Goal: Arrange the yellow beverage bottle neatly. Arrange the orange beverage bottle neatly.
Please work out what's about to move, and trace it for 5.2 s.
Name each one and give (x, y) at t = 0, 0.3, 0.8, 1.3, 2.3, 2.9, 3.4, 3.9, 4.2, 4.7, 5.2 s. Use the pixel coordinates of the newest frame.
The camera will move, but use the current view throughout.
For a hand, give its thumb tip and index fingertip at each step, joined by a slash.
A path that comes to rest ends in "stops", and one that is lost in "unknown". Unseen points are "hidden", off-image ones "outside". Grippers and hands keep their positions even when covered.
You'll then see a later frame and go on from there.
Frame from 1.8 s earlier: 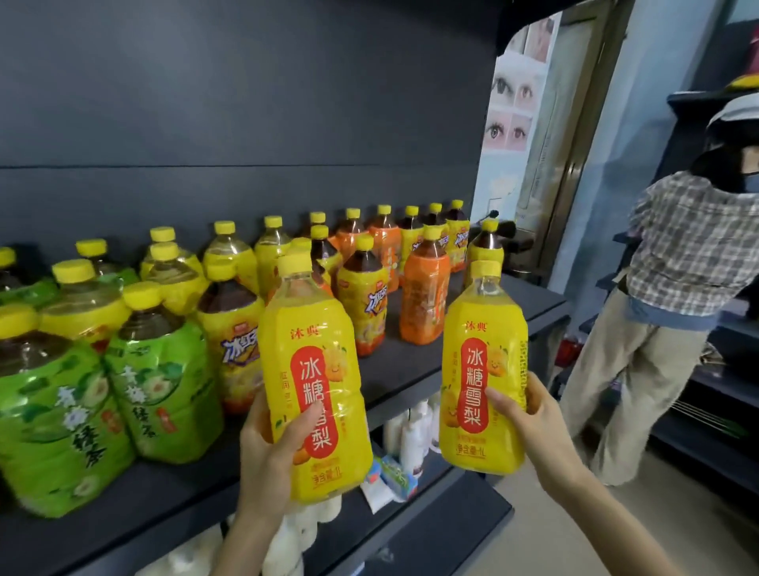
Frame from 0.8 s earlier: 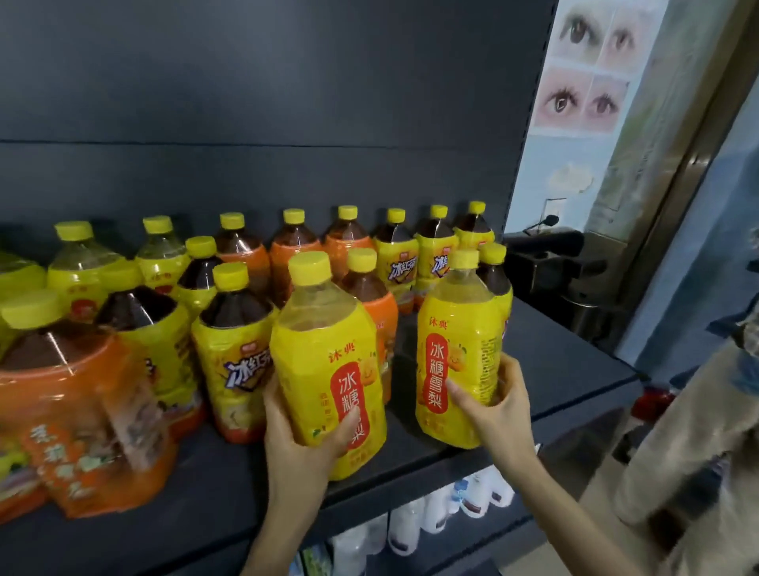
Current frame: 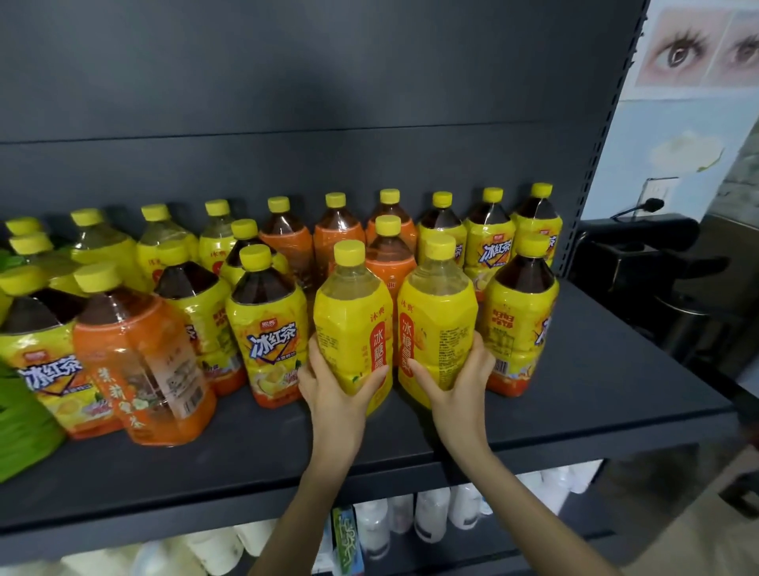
left hand: (393, 368)/(314, 329) (387, 355)/(310, 323) (335, 412)/(315, 371) (1, 530)/(10, 478) outside outside outside outside outside outside outside
right hand: (409, 362)/(464, 324) (404, 352)/(460, 317) (439, 380)/(449, 328) (387, 412)/(383, 388) outside outside outside outside outside outside outside

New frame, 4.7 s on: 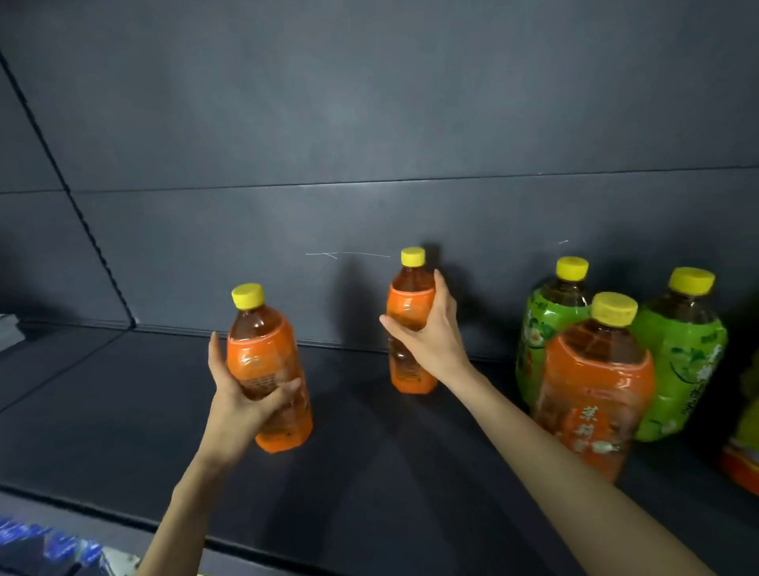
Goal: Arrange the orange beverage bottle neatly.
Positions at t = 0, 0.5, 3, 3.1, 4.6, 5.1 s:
orange jasmine tea bottle: (268, 372) (285, 370) hidden hidden hidden hidden
orange jasmine tea bottle: (413, 323) (403, 345) hidden hidden hidden hidden
left hand: (310, 389)/(224, 328) (295, 412)/(256, 330) unknown
right hand: (381, 320)/(435, 270) (386, 347)/(406, 290) unknown

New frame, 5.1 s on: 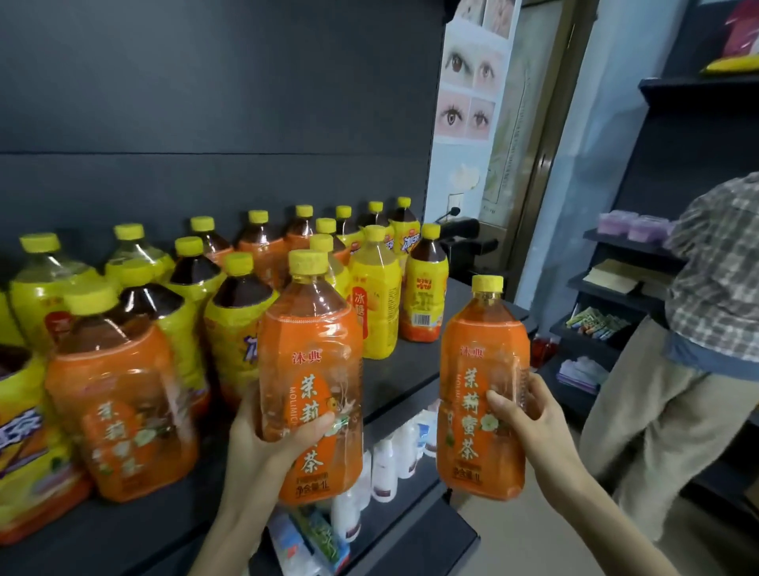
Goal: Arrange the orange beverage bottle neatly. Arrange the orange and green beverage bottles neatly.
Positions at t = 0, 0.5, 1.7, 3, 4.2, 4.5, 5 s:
orange jasmine tea bottle: hidden (438, 306) (474, 253) (495, 253) hidden hidden hidden
orange jasmine tea bottle: (483, 390) (524, 310) (500, 251) (523, 245) hidden hidden hidden
right hand: (483, 410)/(492, 371) (523, 325)/(520, 309) (489, 271)/(489, 248) (516, 310)/(488, 299) outside/(138, 497) outside unknown

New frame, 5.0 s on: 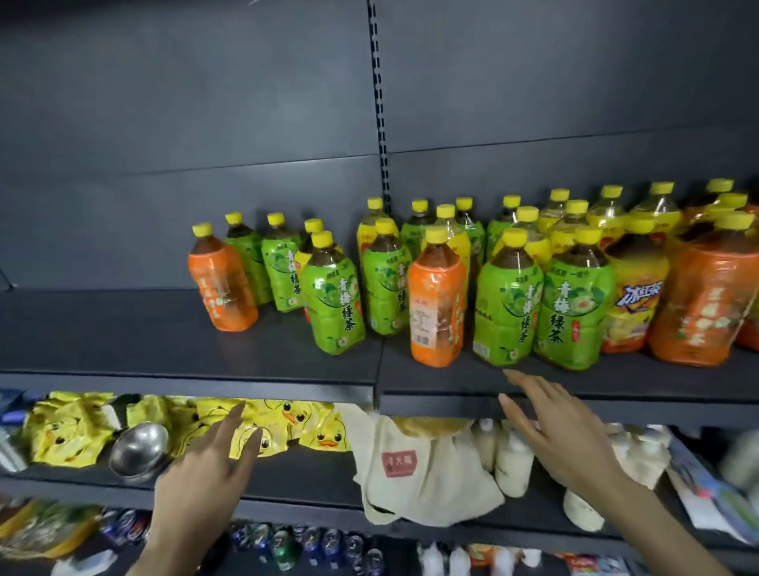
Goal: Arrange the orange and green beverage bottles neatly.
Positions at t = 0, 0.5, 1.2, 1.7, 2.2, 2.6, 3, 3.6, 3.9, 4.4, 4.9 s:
orange jasmine tea bottle: (222, 279) (222, 279) (222, 279) (212, 279) (208, 282) (194, 293) (190, 303) (183, 333) (233, 384) (357, 409) (564, 381)
green plum tea bottle: (282, 264) (282, 264) (282, 264) (287, 264) (257, 278) (239, 289) (228, 311) (269, 344) (338, 406) (561, 521) outside
left hand: (261, 430)/(244, 395) (202, 367)/(192, 340) (231, 281)/(188, 251) (223, 283)/(187, 251) (224, 294)/(182, 268) (196, 311)/(173, 278) (182, 324)/(174, 297) (152, 348)/(184, 328) (192, 412)/(233, 374) (331, 447)/(357, 396) (573, 407)/(563, 369)
right hand: (502, 395)/(501, 367) (289, 366)/(301, 334) (250, 270)/(275, 239) (265, 276)/(307, 243) (233, 293)/(276, 252) (214, 310)/(257, 269) (197, 332)/(244, 293) (231, 354)/(286, 331) (293, 421)/(354, 390) (504, 573)/(587, 491) (752, 469)/outside

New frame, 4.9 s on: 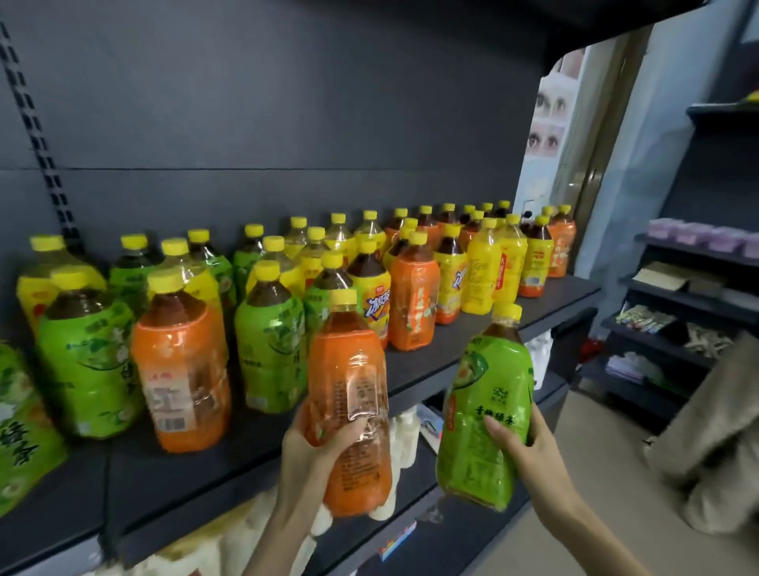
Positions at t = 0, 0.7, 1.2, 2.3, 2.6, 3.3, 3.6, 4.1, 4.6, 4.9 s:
orange jasmine tea bottle: (349, 406) (498, 335) (561, 335) (498, 279) (494, 271) (490, 258) (483, 260) stops
green plum tea bottle: (486, 410) (587, 351) (615, 327) (559, 262) (545, 258) (535, 253) (526, 251) stops
left hand: (365, 435)/(345, 394) (523, 347)/(483, 331) (589, 337)/(537, 332) (523, 289)/(477, 284) (524, 282)/(476, 283) (505, 278)/(482, 261) (494, 286)/(482, 260) (516, 311)/(494, 296) (514, 376)/(478, 364) (486, 434)/(437, 428)
right hand: (477, 419)/(492, 391) (588, 355)/(588, 342) (616, 333)/(618, 318) (555, 271)/(566, 253) (536, 274)/(560, 248) (525, 272)/(548, 242) (520, 272)/(537, 243) (549, 279)/(542, 259) (570, 315)/(545, 299) (546, 334)/(512, 321)

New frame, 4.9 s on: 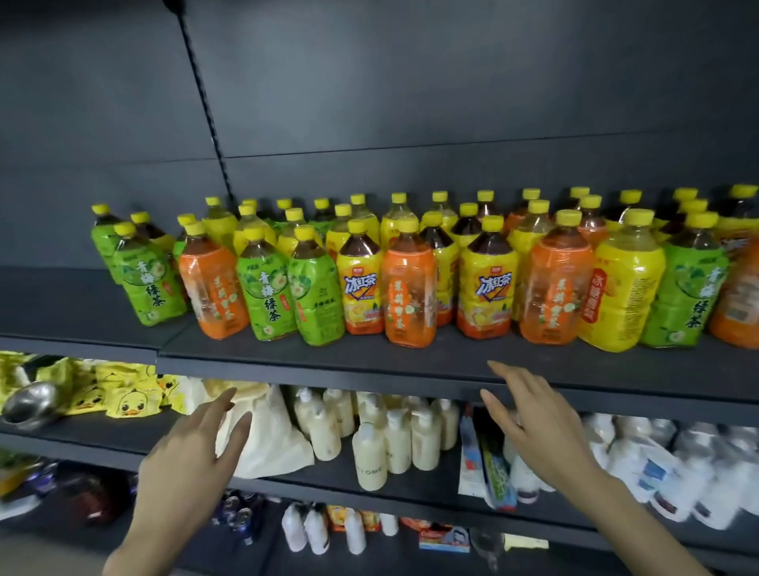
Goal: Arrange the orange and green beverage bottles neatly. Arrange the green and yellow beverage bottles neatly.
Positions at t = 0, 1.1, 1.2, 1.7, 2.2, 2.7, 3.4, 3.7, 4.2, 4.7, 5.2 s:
green plum tea bottle: (109, 241) (109, 241) (109, 241) (109, 241) (109, 241) (109, 241) (92, 243) (83, 249) (89, 260) (94, 266) (63, 274)
yellow-label iced black tea bottle: (152, 235) (152, 235) (152, 235) (152, 235) (152, 235) (152, 235) (132, 249) (113, 249) (107, 257) (115, 264) (98, 272)
left hand: (249, 415)/(234, 388) (76, 347)/(79, 333) (53, 346)/(61, 331) outside (48, 275)/(49, 259) (110, 246)/(98, 227) (95, 248)/(94, 223) (78, 253)/(89, 227) (85, 277)/(85, 244) (91, 292)/(85, 267) (62, 295)/(55, 277)
right hand: (483, 388)/(487, 358) (228, 328)/(248, 306) (204, 329)/(228, 307) (45, 305)/(67, 279) (69, 259)/(96, 230) (107, 250)/(135, 222) (126, 247)/(143, 219) (102, 248)/(131, 226) (82, 266)/(133, 240) (86, 284)/(134, 258) (71, 297)/(117, 267)

